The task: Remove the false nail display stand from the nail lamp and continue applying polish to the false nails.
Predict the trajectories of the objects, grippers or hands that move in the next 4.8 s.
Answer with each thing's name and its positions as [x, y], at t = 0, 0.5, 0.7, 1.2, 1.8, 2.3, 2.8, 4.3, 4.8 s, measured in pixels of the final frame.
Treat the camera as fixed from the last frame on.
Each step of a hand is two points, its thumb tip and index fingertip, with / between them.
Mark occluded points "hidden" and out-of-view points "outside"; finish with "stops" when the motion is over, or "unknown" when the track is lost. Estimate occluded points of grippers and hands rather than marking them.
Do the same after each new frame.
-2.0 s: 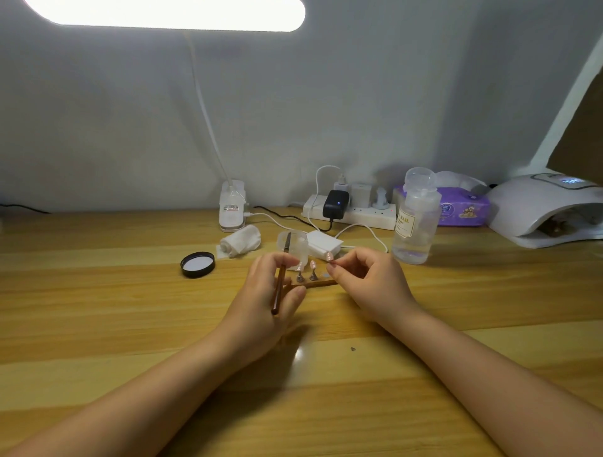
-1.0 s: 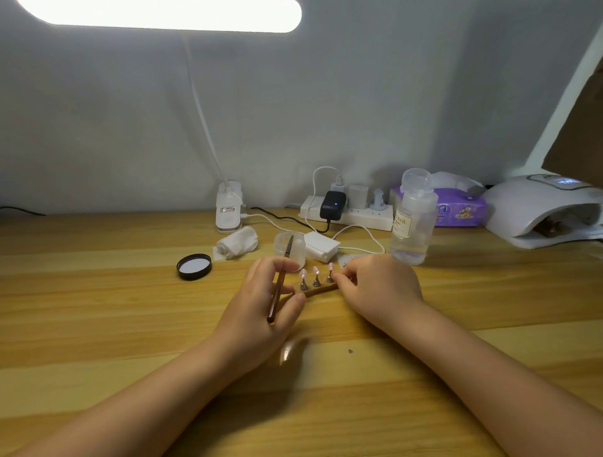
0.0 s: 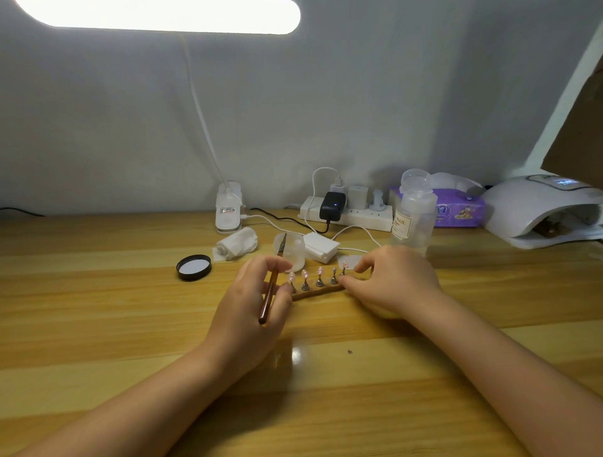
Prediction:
brown-handled nail brush: [272, 281] [271, 281] [265, 273] [232, 213] [275, 210] [281, 217] [270, 200] [258, 205] [267, 210]
left hand: [294, 285]/[296, 267] [291, 273]/[297, 268] [284, 263]/[296, 255] [249, 210]/[256, 212] [282, 207]/[282, 222] [287, 212]/[287, 224] [273, 191]/[272, 208] [261, 196]/[270, 215] [274, 200]/[272, 213]
right hand: [335, 270]/[352, 266] [338, 268]/[338, 272] [343, 267]/[342, 270] [344, 267]/[341, 265] stops

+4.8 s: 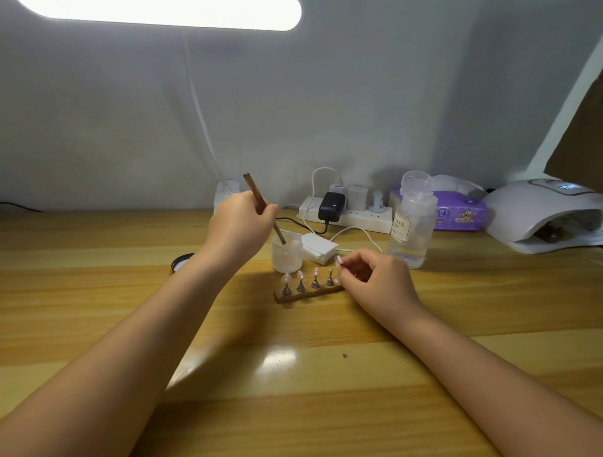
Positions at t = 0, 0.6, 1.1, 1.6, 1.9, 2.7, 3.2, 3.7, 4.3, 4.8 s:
brown-handled nail brush: [265, 209] [260, 201] [260, 208] [255, 185] [274, 164] [280, 288] [282, 291] [276, 295] [281, 288] [281, 287]
left hand: [272, 199]/[269, 212] [264, 190]/[265, 210] [264, 205]/[273, 216] [264, 181]/[276, 190] [287, 153]/[293, 157] [303, 275]/[309, 266] [310, 279]/[310, 274] [304, 276]/[309, 276] [307, 276]/[308, 270] [306, 276]/[308, 270]

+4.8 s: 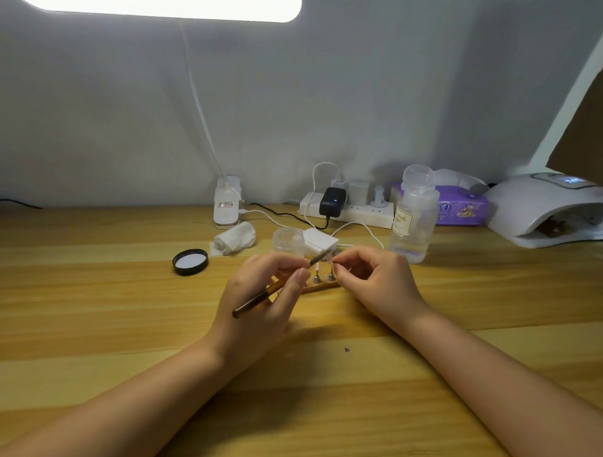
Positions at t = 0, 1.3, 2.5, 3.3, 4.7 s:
brown-handled nail brush: [283, 282] [274, 287] [279, 285] [270, 281] [277, 290]
left hand: [307, 271]/[309, 265] [299, 270]/[307, 270] [304, 270]/[310, 266] [293, 264]/[303, 264] [301, 276]/[310, 275]

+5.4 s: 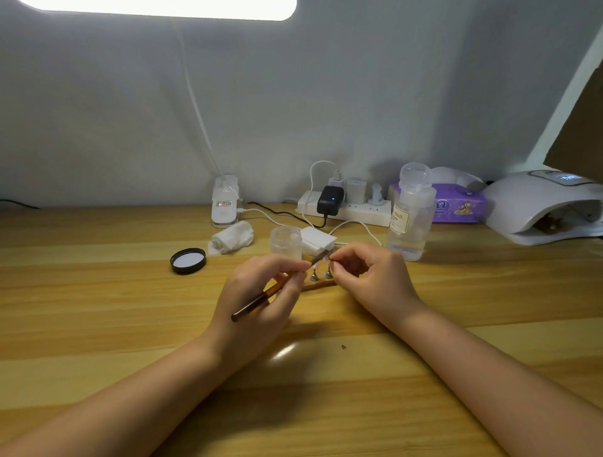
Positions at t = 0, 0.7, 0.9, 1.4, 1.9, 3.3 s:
brown-handled nail brush: [280, 285] [272, 284] [280, 286] [276, 284] [268, 279] [268, 276]
left hand: [304, 272]/[311, 265] [297, 270]/[306, 266] [305, 273]/[313, 267] [301, 270]/[309, 269] [292, 262]/[301, 265] [291, 257]/[299, 255]

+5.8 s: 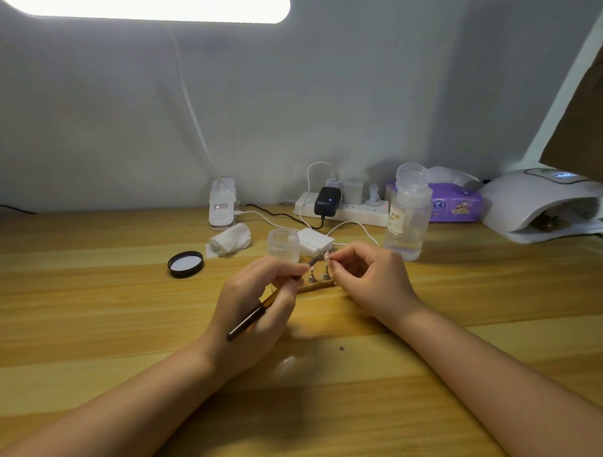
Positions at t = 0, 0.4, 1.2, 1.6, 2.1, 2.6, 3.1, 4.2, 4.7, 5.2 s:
brown-handled nail brush: [274, 297] [274, 295] [270, 285] [270, 295] [270, 296] [269, 293] [272, 286] [276, 291] [265, 273] [239, 233]
small metal holder with pink false nail: [328, 259] [329, 257] [327, 259] [328, 258] [326, 259] [326, 258] [327, 259] [325, 259] [342, 227] [326, 214]
left hand: [302, 275]/[311, 266] [294, 276]/[310, 266] [287, 269]/[302, 255] [290, 277]/[310, 269] [290, 279]/[306, 272] [287, 275]/[305, 272] [288, 271]/[304, 264] [294, 275]/[309, 265] [287, 255]/[301, 243] [271, 210]/[283, 214]
right hand: [332, 265]/[327, 262] [333, 264]/[328, 261] [330, 266]/[325, 262] [331, 266]/[325, 260] [330, 266]/[324, 261] [331, 267]/[325, 262] [329, 267]/[323, 261] [330, 267]/[323, 262] [346, 234]/[340, 228] [331, 216]/[324, 207]

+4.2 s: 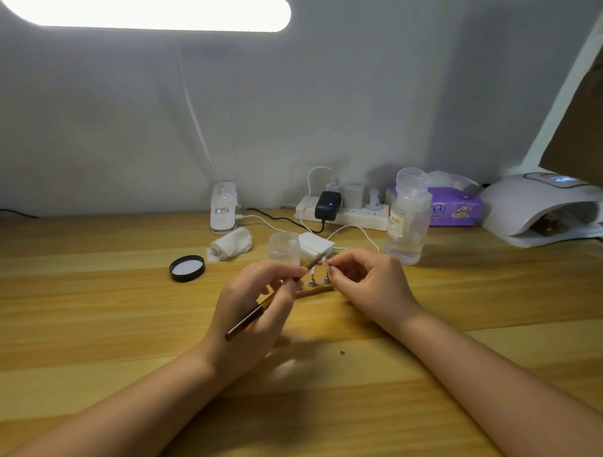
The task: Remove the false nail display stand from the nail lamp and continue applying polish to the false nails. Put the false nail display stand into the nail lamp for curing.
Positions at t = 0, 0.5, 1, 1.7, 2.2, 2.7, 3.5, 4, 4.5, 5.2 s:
brown-handled nail brush: [277, 295] [266, 277] [240, 238] [232, 237] [236, 236] [244, 248] [235, 260] [247, 281] [252, 286] [243, 263]
wooden false nail display stand: [313, 290] [313, 290] [313, 290] [313, 290] [313, 290] [313, 290] [313, 290] [313, 290] [313, 290] [334, 266]
small metal holder with pink false nail: [313, 279] [313, 279] [313, 279] [313, 279] [313, 279] [313, 279] [313, 279] [313, 279] [313, 279] [334, 258]
small metal holder with pink false nail: [326, 263] [342, 231] [327, 218] [325, 218] [327, 219] [328, 218] [359, 229] [346, 261] [340, 272] [371, 261]
left hand: [294, 279]/[309, 270] [288, 260]/[302, 248] [272, 216]/[284, 220] [264, 213]/[276, 218] [266, 215]/[280, 221] [278, 229]/[290, 220] [265, 238]/[279, 234] [273, 261]/[280, 256] [277, 269]/[286, 265] [268, 236]/[274, 225]
right hand: [330, 271]/[323, 266] [346, 238]/[340, 232] [331, 221]/[324, 212] [334, 224]/[326, 215] [334, 226]/[326, 217] [333, 225]/[328, 215] [356, 236]/[360, 230] [340, 264]/[343, 263] [332, 277]/[335, 267] [359, 279]/[371, 268]

